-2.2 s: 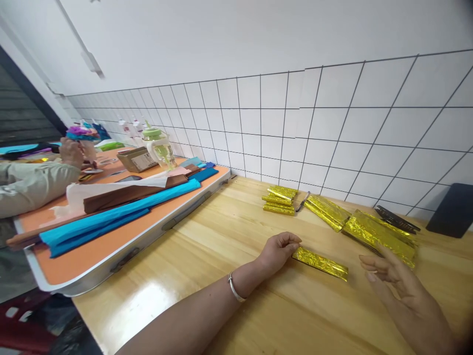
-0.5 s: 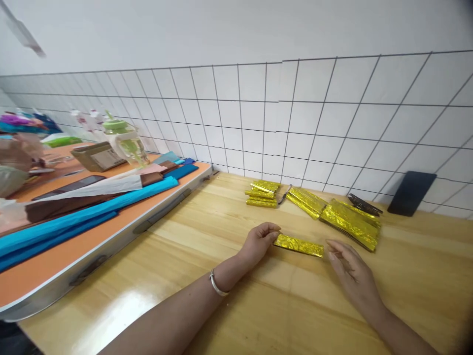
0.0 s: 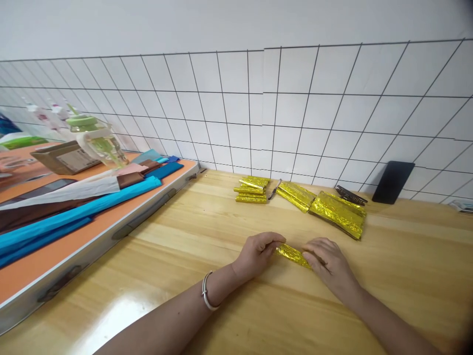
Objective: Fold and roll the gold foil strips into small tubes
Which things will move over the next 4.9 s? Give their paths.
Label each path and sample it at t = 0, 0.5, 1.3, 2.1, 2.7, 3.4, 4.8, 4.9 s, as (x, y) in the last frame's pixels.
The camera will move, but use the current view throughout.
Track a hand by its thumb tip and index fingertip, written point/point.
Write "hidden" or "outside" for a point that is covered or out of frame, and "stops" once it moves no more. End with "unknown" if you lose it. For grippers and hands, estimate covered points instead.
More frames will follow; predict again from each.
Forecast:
folded gold foil strip: (295, 255) (291, 264) (291, 255) (289, 246) (289, 247) (289, 247) (294, 250) (294, 249)
left hand: (278, 243)/(285, 241) (292, 261)/(293, 263) (275, 243)/(273, 250) (271, 232)/(274, 235) (270, 232)/(274, 234) (269, 231)/(274, 231) (271, 245)/(280, 238) (271, 246)/(280, 239)
right hand: (307, 256)/(302, 250) (300, 265)/(296, 268) (311, 253)/(311, 260) (314, 256)/(305, 241) (312, 259)/(304, 243) (312, 255)/(306, 244) (316, 249)/(310, 242) (316, 249)/(310, 242)

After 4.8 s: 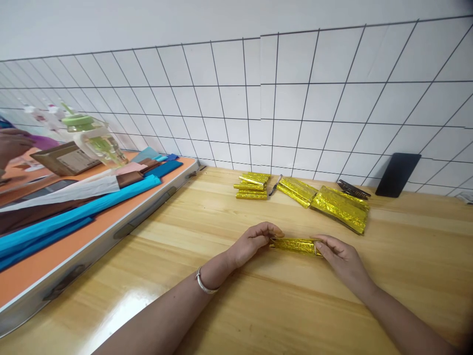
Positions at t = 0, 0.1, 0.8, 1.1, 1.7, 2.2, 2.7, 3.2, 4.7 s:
folded gold foil strip: (296, 246) (295, 245) (294, 243) (296, 243) (295, 243) (295, 242) (293, 241) (290, 231) (293, 240)
left hand: (272, 241)/(281, 235) (272, 242)/(281, 235) (277, 236)/(278, 237) (276, 236)/(276, 236) (276, 235)/(274, 234) (275, 233)/(273, 233) (274, 231)/(272, 232) (271, 226)/(269, 227) (274, 245)/(275, 249)
right hand: (318, 245)/(311, 238) (318, 245)/(311, 237) (318, 245)/(311, 237) (318, 244)/(312, 236) (318, 246)/(314, 237) (318, 245)/(314, 235) (318, 245)/(314, 236) (317, 249)/(315, 234) (313, 249)/(312, 251)

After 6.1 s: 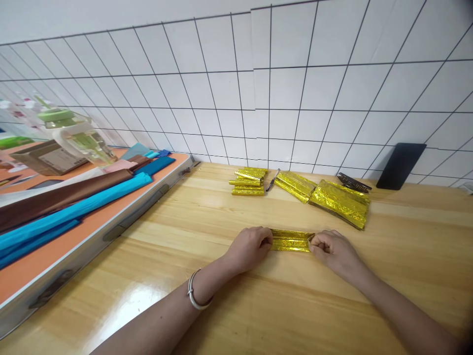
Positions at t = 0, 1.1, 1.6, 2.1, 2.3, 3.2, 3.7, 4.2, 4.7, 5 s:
left hand: (265, 244)/(270, 247) (267, 254)/(267, 259) (268, 249)/(268, 252) (269, 248)/(276, 248) (271, 246)/(275, 248) (270, 253)/(276, 254) (267, 253)/(272, 256) (268, 250)/(272, 252) (269, 247)/(272, 252) (268, 245)/(272, 252)
right hand: (314, 248)/(316, 253) (319, 249)/(310, 249) (314, 252)/(310, 248) (315, 248)/(312, 251) (315, 247)/(316, 254) (323, 261)/(315, 264) (321, 262)/(314, 261) (318, 258)/(315, 261) stops

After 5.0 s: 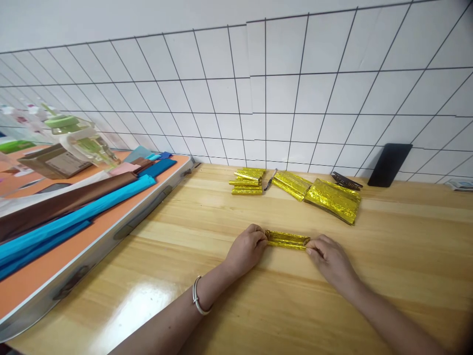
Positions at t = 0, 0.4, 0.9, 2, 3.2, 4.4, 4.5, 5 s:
left hand: (266, 240)/(269, 245) (266, 241)/(268, 245) (264, 240)/(264, 245) (266, 243)/(270, 246) (290, 269)/(296, 251) (275, 280)/(283, 253) (273, 278)/(282, 253) (268, 271)/(277, 255)
right hand: (311, 250)/(309, 253) (312, 248)/(310, 253) (310, 246)/(311, 251) (310, 246)/(317, 250) (314, 248)/(311, 249) (308, 263)/(293, 248) (313, 264)/(297, 248) (322, 264)/(303, 251)

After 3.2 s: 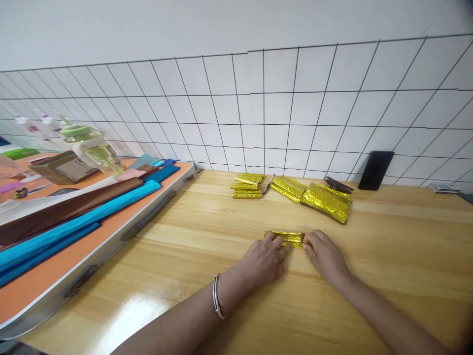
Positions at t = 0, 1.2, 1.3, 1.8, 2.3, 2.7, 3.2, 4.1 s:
left hand: (287, 263)/(292, 247) (274, 273)/(280, 249) (272, 271)/(280, 249) (267, 265)/(275, 251) (278, 259)/(280, 253) (277, 262)/(281, 253) (266, 256)/(270, 255) (268, 257)/(266, 260)
right hand: (309, 245)/(307, 246) (304, 258)/(290, 245) (308, 259)/(294, 246) (317, 259)/(299, 248) (309, 260)/(294, 245) (299, 259)/(287, 243) (316, 260)/(299, 246) (324, 253)/(302, 245)

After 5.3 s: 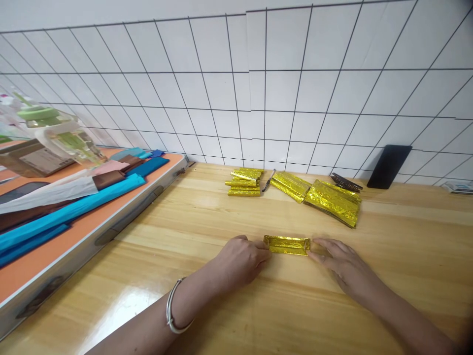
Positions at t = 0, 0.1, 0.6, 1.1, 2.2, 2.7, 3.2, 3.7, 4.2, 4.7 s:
folded gold foil strip: (287, 246) (288, 245) (288, 245) (287, 245) (288, 252) (289, 255) (293, 255) (294, 256) (299, 256) (306, 254)
right hand: (333, 264)/(308, 254) (331, 264)/(308, 253) (325, 269)/(302, 253) (317, 268)/(294, 252) (311, 302)/(294, 282) (306, 299)/(296, 296) (322, 265)/(309, 254) (313, 272)/(300, 265) (310, 273)/(299, 269) (307, 277)/(299, 274)

